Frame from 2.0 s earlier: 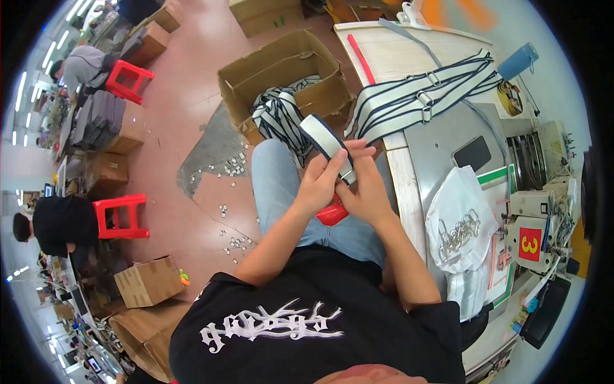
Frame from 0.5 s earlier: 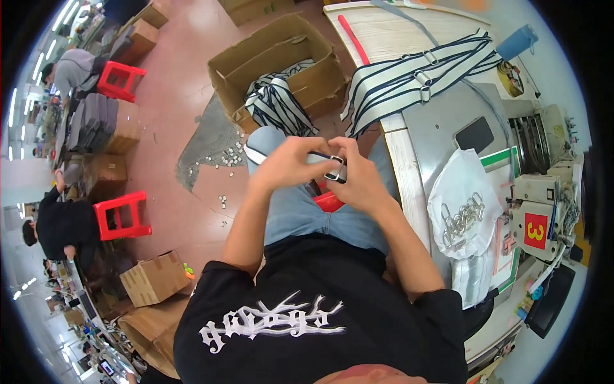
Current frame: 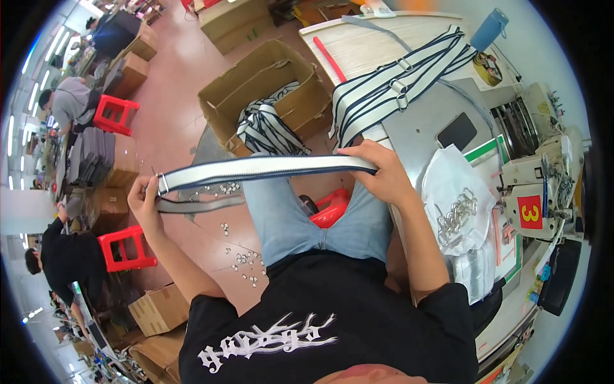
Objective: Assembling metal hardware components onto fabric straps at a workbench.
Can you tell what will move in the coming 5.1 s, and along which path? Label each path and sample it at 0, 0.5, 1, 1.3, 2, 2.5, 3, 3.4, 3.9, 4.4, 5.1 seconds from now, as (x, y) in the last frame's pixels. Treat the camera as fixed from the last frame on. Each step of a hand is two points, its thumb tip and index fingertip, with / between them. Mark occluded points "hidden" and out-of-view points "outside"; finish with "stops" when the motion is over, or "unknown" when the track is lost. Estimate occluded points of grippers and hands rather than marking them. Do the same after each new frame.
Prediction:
white strap with navy edges and metal slider: (259, 167) (291, 142) (389, 108) (419, 106) (403, 78) (387, 84) stops
white strap with navy edges and metal slider: hidden hidden hidden hidden hidden hidden (268, 118) (263, 119) (219, 170) (280, 160) (318, 185)
left hand: (153, 178)/(155, 182) (165, 160)/(164, 163) (278, 149)/(275, 148) (330, 187)/(331, 182) (338, 140)/(344, 127) (274, 134)/(272, 130) (278, 131)/(278, 126) (248, 117)/(246, 114) (185, 143)/(184, 138) (225, 135)/(222, 123) (322, 172)/(331, 175)
right hand: (358, 173)/(345, 153) (402, 155)/(401, 123) (495, 98)/(498, 80) (480, 55)/(486, 51) (441, 68)/(440, 68) (424, 202)/(418, 193) (404, 207)/(403, 206) (352, 190)/(349, 183) (265, 222)/(265, 212) (348, 212)/(337, 179) (323, 173)/(326, 140)

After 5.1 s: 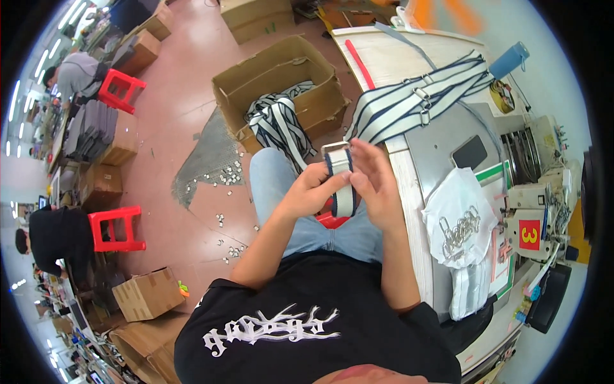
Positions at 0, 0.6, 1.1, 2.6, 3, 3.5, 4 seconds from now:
white strap with navy edges and metal slider: (342, 187) (290, 180) (299, 168) (286, 149) (285, 163) (292, 179) (340, 178)
left hand: (348, 175)/(355, 180) (209, 80)/(218, 77) (214, 76)/(226, 72) (208, 57)/(219, 51) (195, 67)/(201, 64) (298, 100)/(309, 96) (348, 164)/(354, 147)
right hand: (350, 177)/(356, 144) (359, 266)/(347, 259) (399, 280)/(378, 275) (357, 235)/(353, 236) (376, 266)/(373, 267) (342, 230)/(331, 212) (346, 173)/(350, 161)

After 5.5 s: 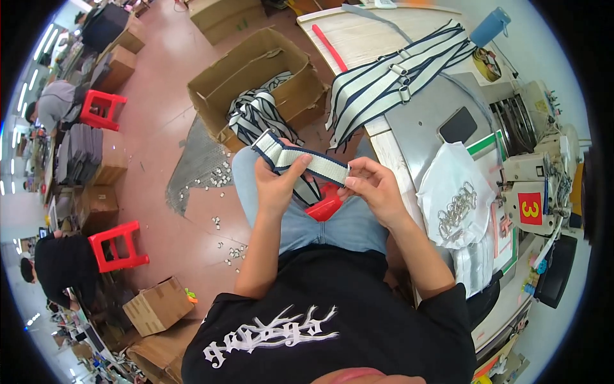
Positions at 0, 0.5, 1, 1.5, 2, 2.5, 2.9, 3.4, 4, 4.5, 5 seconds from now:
white strap with navy edges and metal slider: (302, 163) (311, 164) (315, 172) (310, 172) (339, 180) (347, 168) (342, 175) (339, 180) (347, 186) (352, 180) (350, 187)
rectangular metal ring: (347, 176) (349, 170) (338, 176) (337, 191) hidden hidden hidden hidden hidden hidden hidden
left hand: (307, 156)/(295, 148) (323, 157)/(313, 150) (330, 166)/(323, 154) (308, 143)/(321, 144) (332, 166)/(348, 158) (341, 178)/(355, 160) (331, 174)/(350, 156) (331, 178)/(333, 174) (329, 180)/(329, 175) (339, 185)/(337, 173) (338, 185)/(340, 174)
right hand: (350, 180)/(346, 168) (349, 175)/(349, 162) (350, 192)/(344, 179) (352, 188)/(348, 182) (351, 169)/(348, 169) (359, 168)/(361, 155) (351, 174)/(350, 166) (345, 185)/(345, 178) (351, 192)/(350, 183) (353, 172)/(355, 170) (347, 184)/(351, 171)

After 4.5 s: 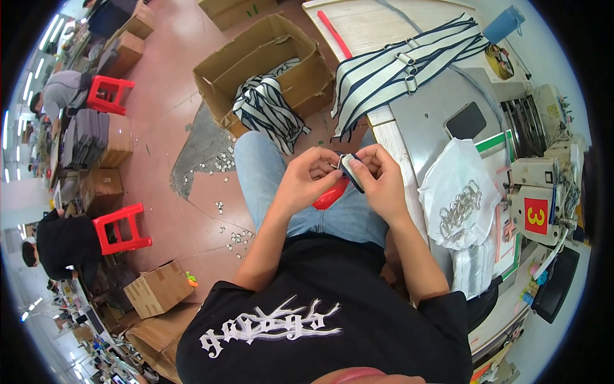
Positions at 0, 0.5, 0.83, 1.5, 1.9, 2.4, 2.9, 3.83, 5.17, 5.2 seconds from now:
white strap with navy edges and metal slider: (352, 171) (351, 178) (335, 165) (302, 153) (263, 153) (291, 155) (312, 163) (383, 101) (390, 65) (390, 65)
left hand: (339, 175)/(337, 162) (338, 175)/(340, 164) (308, 155)/(306, 146) (319, 138)/(343, 144) (165, 104)/(176, 104) (233, 137)/(225, 132) (291, 144)/(283, 128) (240, 135)/(238, 128) (305, 140)/(308, 130) (299, 139)/(302, 131)
right hand: (354, 162)/(356, 161) (347, 174)/(352, 161) (342, 184)/(348, 160) (333, 186)/(342, 161) (325, 196)/(335, 174) (323, 194)/(333, 169) (335, 200)/(339, 166) (501, 101)/(511, 87) (439, 105)/(436, 101) (436, 126)/(432, 121)

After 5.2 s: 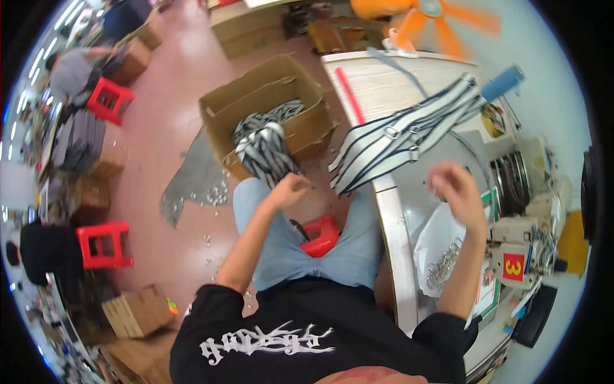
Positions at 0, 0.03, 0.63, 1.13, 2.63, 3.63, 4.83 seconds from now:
white strap with navy edges and metal slider: hidden hidden (274, 138) (282, 138) (257, 129) (264, 186) (266, 217)
left hand: (303, 191)/(307, 182) (297, 190)/(300, 182) (287, 155)/(286, 142) (277, 139)/(276, 132) (246, 111)/(246, 114) (178, 120)/(177, 118) (229, 155)/(234, 143)
right hand: (435, 174)/(432, 169) (430, 195)/(427, 189) (385, 252)/(383, 250) (379, 253)/(378, 253) (374, 252)/(374, 251) (335, 249)/(331, 243) (286, 269)/(286, 270)

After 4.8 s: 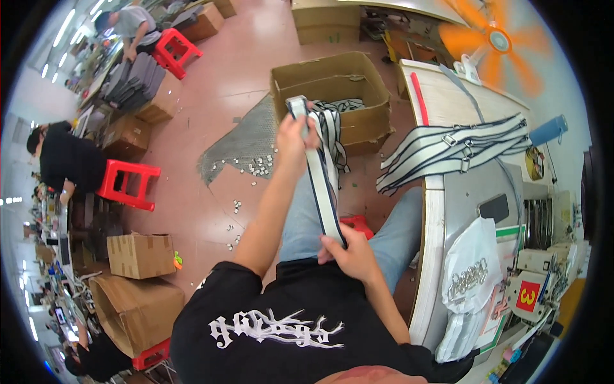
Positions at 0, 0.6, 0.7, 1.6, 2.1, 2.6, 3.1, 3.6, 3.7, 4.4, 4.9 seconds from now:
white strap with navy edges and metal slider: (321, 182) (313, 195) (315, 189) (355, 148) (333, 160) (330, 178) (377, 194) (377, 183) (382, 185) (369, 187) (388, 194)
rectangular metal ring: hidden hidden hidden hidden hidden hidden hidden hidden hidden (457, 275) (469, 250)
left hand: (302, 115)/(309, 106) (276, 98)/(284, 87) (291, 93)/(301, 79) (336, 85)/(352, 88) (259, 42)/(266, 43) (300, 63)/(309, 64) (376, 157)/(389, 154) (376, 155)/(383, 147) (387, 169)/(392, 156) (375, 165)/(377, 150) (392, 182)/(391, 167)
right hand: (325, 239)/(324, 241) (378, 300)/(361, 287) (369, 270)/(351, 253) (365, 193)/(362, 187) (390, 271)/(391, 243) (389, 278)/(376, 253) (380, 182)/(391, 162) (383, 195)/(394, 177) (388, 193)/(401, 180) (457, 283)/(464, 277) (461, 258)/(468, 250)

